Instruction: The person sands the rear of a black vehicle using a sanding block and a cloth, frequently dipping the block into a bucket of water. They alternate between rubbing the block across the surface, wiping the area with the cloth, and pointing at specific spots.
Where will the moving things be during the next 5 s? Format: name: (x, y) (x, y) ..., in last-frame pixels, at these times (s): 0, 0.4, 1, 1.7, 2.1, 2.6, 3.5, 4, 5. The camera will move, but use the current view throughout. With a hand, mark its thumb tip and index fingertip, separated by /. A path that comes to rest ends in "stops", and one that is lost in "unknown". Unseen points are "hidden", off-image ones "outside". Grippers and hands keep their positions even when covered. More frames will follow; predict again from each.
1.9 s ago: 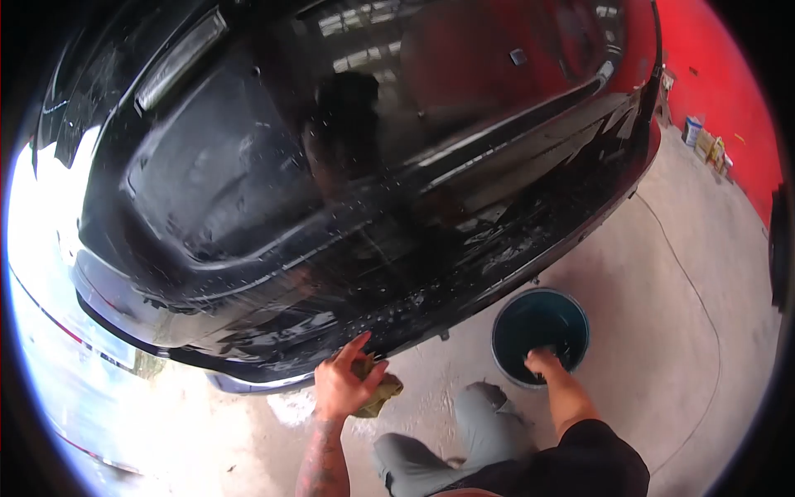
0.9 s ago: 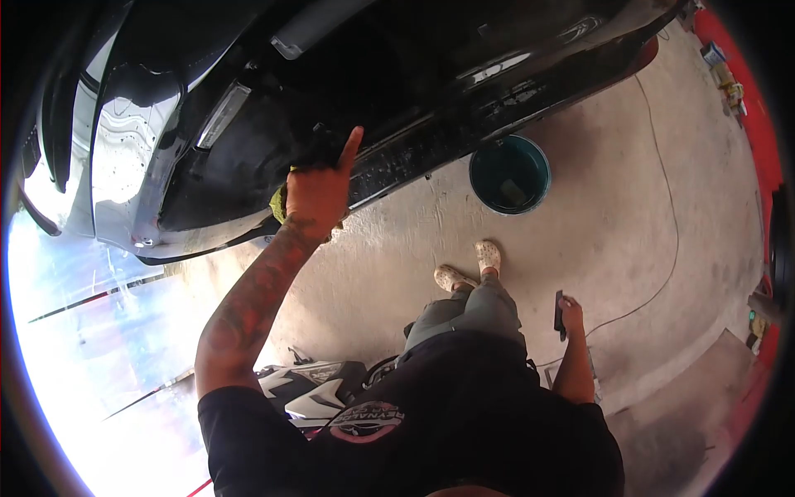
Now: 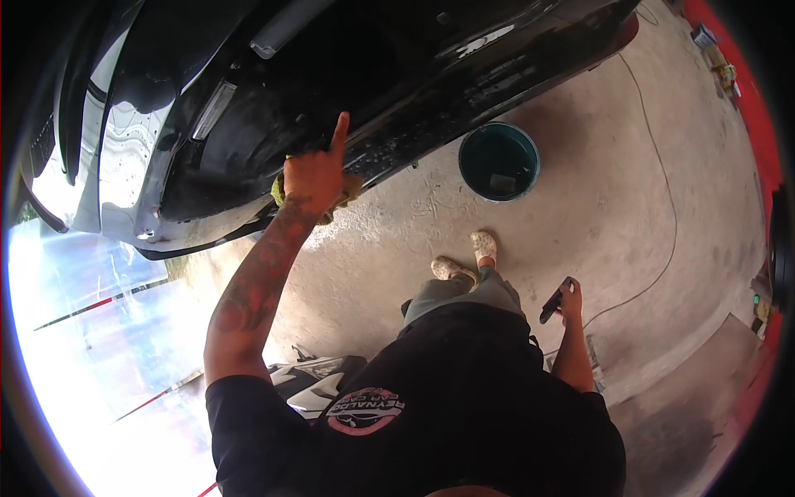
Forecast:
green cloth: (347, 190) (334, 210) (316, 272) (295, 297) (292, 296) (290, 297) (292, 300) (292, 297) (350, 308)
black sanding block with sandpaper: (553, 303) (532, 253) (347, 144) (340, 139) (343, 137) (345, 134) (351, 128) (349, 130) (344, 109)
left hand: (326, 171)/(342, 112) (320, 169)/(338, 116) (315, 259)/(303, 214) (290, 285)/(278, 260) (288, 283)/(276, 259) (286, 284)/(275, 261) (289, 286)/(277, 263) (290, 283)/(278, 260) (341, 296)/(321, 286)
right hand: (560, 287)/(569, 278) (538, 236)/(552, 219) (344, 157)/(351, 130) (342, 151)/(343, 128) (344, 146)/(346, 123) (343, 146)/(345, 124) (346, 142)/(349, 121) (346, 142)/(350, 119) (366, 118)/(331, 105)

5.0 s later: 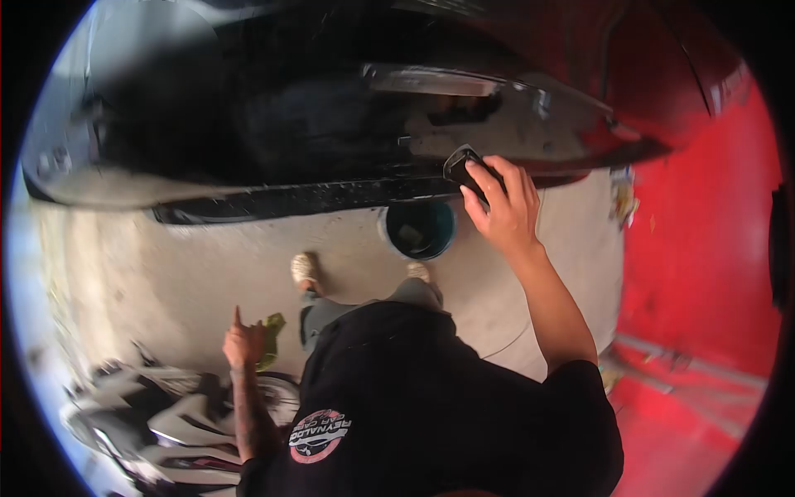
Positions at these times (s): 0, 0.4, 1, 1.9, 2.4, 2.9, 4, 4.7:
green cloth: (268, 340) (375, 359) (408, 375) (406, 367) (411, 365) (412, 352) (420, 187) (445, 195)
black sanding block with sandpaper: (466, 171) (465, 169) (430, 172) (431, 172) (415, 171) (434, 172) (547, 253) (549, 252)
left hand: (260, 325)/(233, 306) (356, 349)/(332, 345) (390, 372)/(369, 371) (391, 366)/(368, 364) (395, 361)/(373, 358) (389, 363)/(396, 348) (442, 199)/(405, 179) (450, 200)/(389, 174)
right hand: (471, 188)/(471, 165) (484, 171)/(458, 172) (452, 173)/(426, 178) (461, 165)/(421, 182) (448, 162)/(408, 180) (465, 166)/(426, 182) (557, 262)/(542, 250) (558, 262)/(543, 248)

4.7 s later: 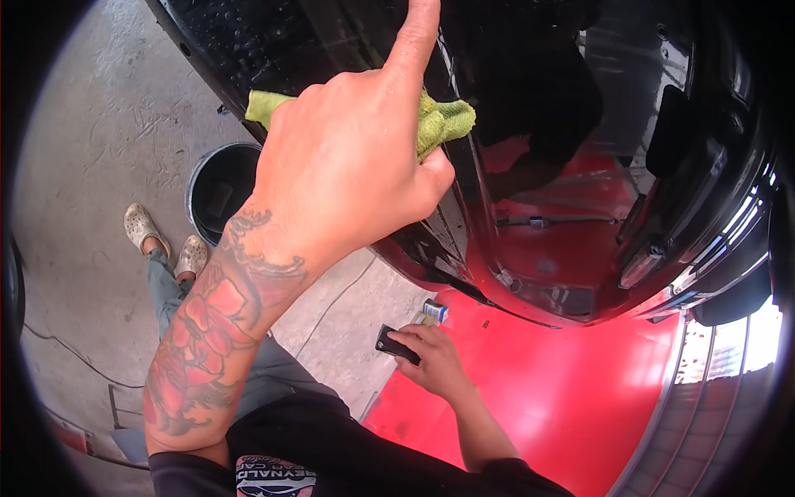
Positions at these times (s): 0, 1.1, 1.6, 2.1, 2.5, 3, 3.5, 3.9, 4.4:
green cloth: (435, 122) (448, 163) (224, 134) (264, 101) (390, 301) (482, 320) (474, 306) (476, 293) (506, 282)
black sanding block with sandpaper: (397, 344) (420, 325) (406, 332) (406, 341) (374, 371) (320, 373) (316, 366) (313, 354) (313, 353)
left hand: (411, 146)/outside (397, 186)/(463, 54) (335, 143)/(430, 22) (326, 167)/(429, 47) (363, 320)/(421, 234) (469, 319)/(515, 293) (456, 302)/(511, 279) (454, 287)/(510, 272) (498, 276)/(548, 250)
right hand: (401, 363)/(394, 335) (421, 344)/(416, 317) (413, 352)/(404, 324) (408, 358)/(404, 332) (371, 380)/(375, 363) (315, 380)/(323, 365) (313, 374)/(321, 360) (310, 362)/(318, 345) (310, 361)/(317, 346)

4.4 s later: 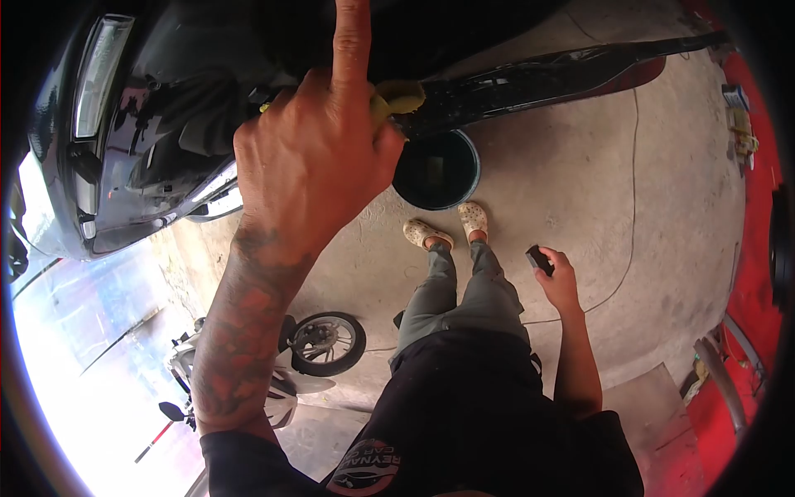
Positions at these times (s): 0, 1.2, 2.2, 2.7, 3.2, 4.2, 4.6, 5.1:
green cloth: (394, 102) (406, 104) (416, 115) (415, 111) (408, 124) (412, 135) (423, 171) (503, 200)
black sanding block with sandpaper: (539, 260) (546, 260) (546, 263) (547, 265) (546, 269) (546, 270) (542, 265) (527, 281)
left hand: (364, 123)/outside (364, 126)/(394, 41) (378, 120)/outside (376, 119)/outside (372, 129)/outside (377, 139)/(366, 8) (398, 182)/(406, 74) (474, 211)/(512, 147)
right hand: (538, 270)/(543, 249) (545, 270)/(548, 249) (546, 272)/(550, 251) (546, 275)/(550, 254) (544, 278)/(549, 259) (544, 279)/(549, 261) (539, 273)/(546, 257) (523, 289)/(531, 275)

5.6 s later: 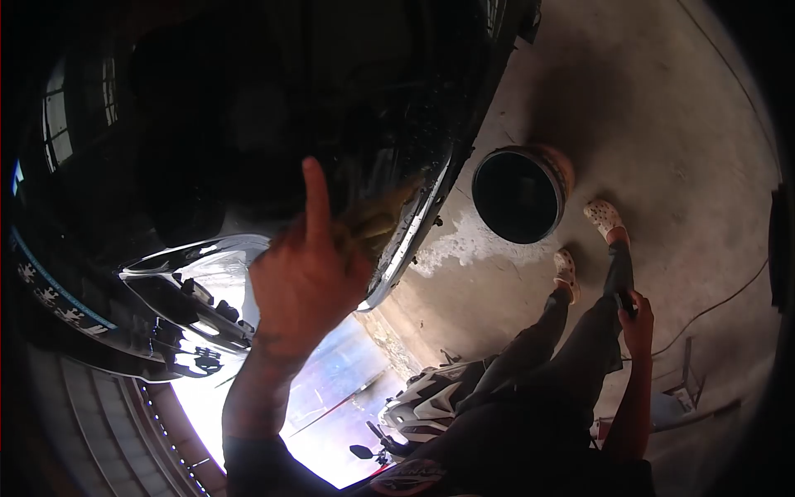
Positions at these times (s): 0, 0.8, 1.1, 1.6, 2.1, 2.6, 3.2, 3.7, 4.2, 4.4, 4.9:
green cloth: (373, 221) (343, 214) (345, 203) (342, 202) (348, 193) (360, 207) (334, 189) (340, 195) (338, 191) (333, 195) (365, 257)
left hand: (343, 247)/(306, 159) (308, 230)/(272, 136) (303, 222)/(270, 119) (304, 219)/(275, 122) (308, 207)/(283, 108) (318, 227)/(301, 137) (291, 211)/(261, 112) (298, 218)/(273, 121) (291, 209)/(268, 108) (287, 214)/(259, 115) (326, 255)/(337, 219)

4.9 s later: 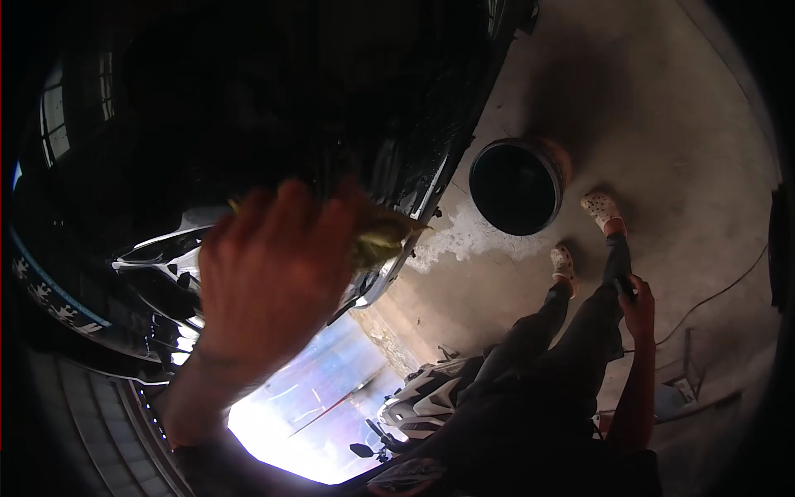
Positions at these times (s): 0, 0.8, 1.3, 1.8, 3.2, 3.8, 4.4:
green cloth: (373, 236) (352, 200) (380, 322) (444, 407) (412, 431) (414, 421) (416, 417)
black sanding block with sandpaper: (626, 288) (641, 296) (663, 305) (658, 307) (399, 416) (403, 404) (405, 400)
left hand: (331, 235)/(344, 196) (326, 235)/(342, 204) (371, 336)/(367, 335) (433, 398)/(432, 395) (390, 422)/(390, 411) (394, 410)/(394, 402) (395, 407)/(397, 400)
right hand: (624, 297)/(630, 276) (637, 304)/(644, 283) (659, 311)/(666, 294) (648, 298)/(657, 277) (577, 359)/(584, 347) (606, 417)/(609, 407) (598, 435)/(605, 431)

